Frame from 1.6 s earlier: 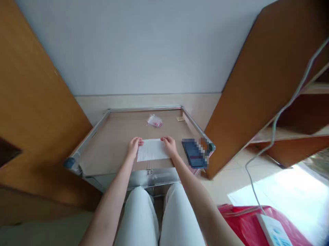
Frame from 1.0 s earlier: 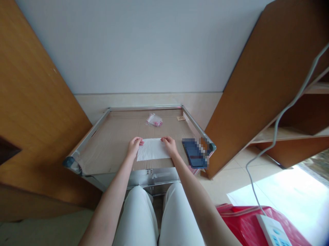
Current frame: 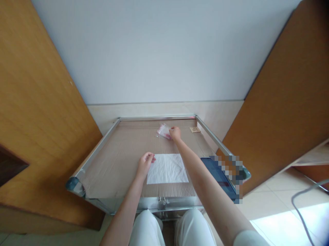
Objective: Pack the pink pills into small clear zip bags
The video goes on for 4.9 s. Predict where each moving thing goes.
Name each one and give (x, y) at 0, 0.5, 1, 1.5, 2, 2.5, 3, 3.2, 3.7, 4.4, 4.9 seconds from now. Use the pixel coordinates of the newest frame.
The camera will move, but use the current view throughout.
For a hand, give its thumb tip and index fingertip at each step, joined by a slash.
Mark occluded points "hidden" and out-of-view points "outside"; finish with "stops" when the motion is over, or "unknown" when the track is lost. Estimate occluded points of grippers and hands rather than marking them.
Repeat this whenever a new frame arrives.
small clear zip bag: (165, 131) (165, 129) (161, 141) (162, 155) (162, 162) stops
left hand: (153, 154)/(154, 157) (153, 155)/(154, 157) (152, 148)/(152, 143) (158, 152)/(159, 155) (161, 155)/(161, 158) (161, 156)/(160, 155) (162, 156)/(161, 161) (161, 157)/(161, 162) (160, 157)/(158, 163) (162, 156)/(163, 156) (167, 167)/(164, 152)
right hand: (171, 130)/(170, 129) (171, 125)/(170, 126) (170, 144)/(168, 145) (170, 148)/(168, 149) (166, 157)/(166, 159) (165, 160)/(166, 161) (162, 160)/(164, 160) (164, 159)/(164, 160) (168, 159)/(166, 157) (164, 158)/(164, 161) (163, 162)/(161, 157)

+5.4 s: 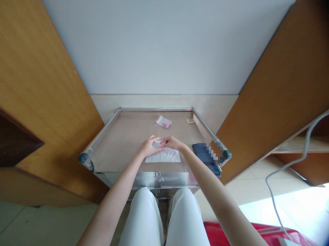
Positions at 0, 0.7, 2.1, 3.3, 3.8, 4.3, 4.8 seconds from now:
left hand: (163, 150)/(162, 138) (163, 150)/(162, 141) (165, 151)/(165, 143) (163, 139)/(159, 138) (162, 139)/(158, 138) (160, 138)/(159, 138) (161, 140)/(161, 141)
right hand: (161, 146)/(161, 146) (168, 136)/(164, 136) (170, 138)/(163, 138) (170, 135)/(165, 135) (163, 136)/(163, 138) (163, 137)/(164, 140) (162, 141)/(163, 143)

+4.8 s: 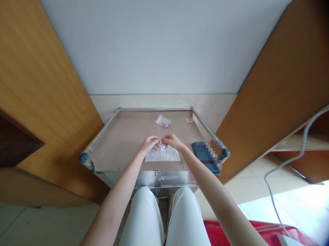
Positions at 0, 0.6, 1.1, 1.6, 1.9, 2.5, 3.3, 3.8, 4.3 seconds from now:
small clear zip bag: (160, 146) (160, 146) (158, 146) (159, 145) (160, 145) (169, 132) (181, 129) stops
left hand: (161, 139)/(160, 140) (160, 140)/(160, 142) (150, 140)/(150, 142) (157, 141)/(156, 143) (156, 139)/(155, 141) (149, 138)/(149, 140) (149, 141)/(149, 144) stops
right hand: (162, 140)/(162, 142) (161, 140)/(162, 142) (169, 137)/(168, 140) (162, 139)/(162, 141) (164, 139)/(165, 141) (176, 129)/(176, 130) (184, 123)/(183, 124) (180, 122)/(179, 120) (165, 121)/(166, 119)

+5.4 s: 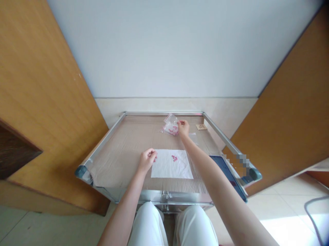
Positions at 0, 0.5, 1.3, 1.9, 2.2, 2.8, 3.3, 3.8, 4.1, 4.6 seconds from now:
small clear zip bag: (172, 123) (168, 132) (166, 155) (167, 159) (167, 159) (167, 161) (166, 159) (166, 157) (167, 155) (167, 159)
left hand: (156, 153)/(157, 156) (157, 145)/(155, 141) (164, 148)/(164, 150) (168, 153)/(167, 151) (168, 153)/(165, 152) (168, 153)/(168, 156) (164, 152)/(162, 157) (167, 151)/(166, 157) (170, 156)/(168, 148) (172, 166)/(171, 147)
right hand: (179, 122)/(179, 122) (174, 135)/(174, 134) (170, 146)/(168, 148) (169, 155)/(169, 157) (169, 155)/(170, 158) (167, 156)/(167, 156) (168, 153)/(170, 155) (170, 155)/(168, 159) (170, 155)/(169, 157) (171, 158)/(164, 156)

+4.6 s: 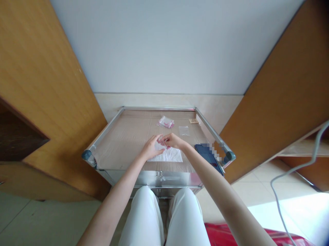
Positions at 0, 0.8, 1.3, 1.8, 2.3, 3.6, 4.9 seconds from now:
left hand: (164, 150)/(164, 135) (167, 148)/(165, 136) (165, 148)/(163, 139) (167, 150)/(166, 142) (168, 150)/(166, 143) (165, 150)/(164, 141) (159, 135)/(163, 133)
right hand: (164, 144)/(158, 143) (163, 146)/(160, 145) (172, 133)/(168, 134) (171, 137)/(164, 137) (171, 137)/(164, 137) (171, 137)/(166, 141) unknown

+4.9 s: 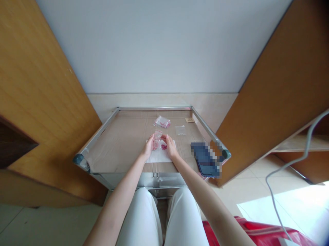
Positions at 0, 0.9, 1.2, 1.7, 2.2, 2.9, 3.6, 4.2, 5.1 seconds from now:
small clear zip bag: (157, 139) (160, 135) (160, 134) (161, 134) (160, 135) (157, 141) (157, 148) (158, 149) (158, 150)
left hand: (154, 135)/(158, 134) (162, 145)/(161, 139) (162, 145)/(160, 137) (160, 144)/(161, 146) (159, 142)/(159, 145) (151, 138)/(157, 140) (157, 142)/(158, 142) (158, 143)/(157, 145) (157, 143)/(156, 145)

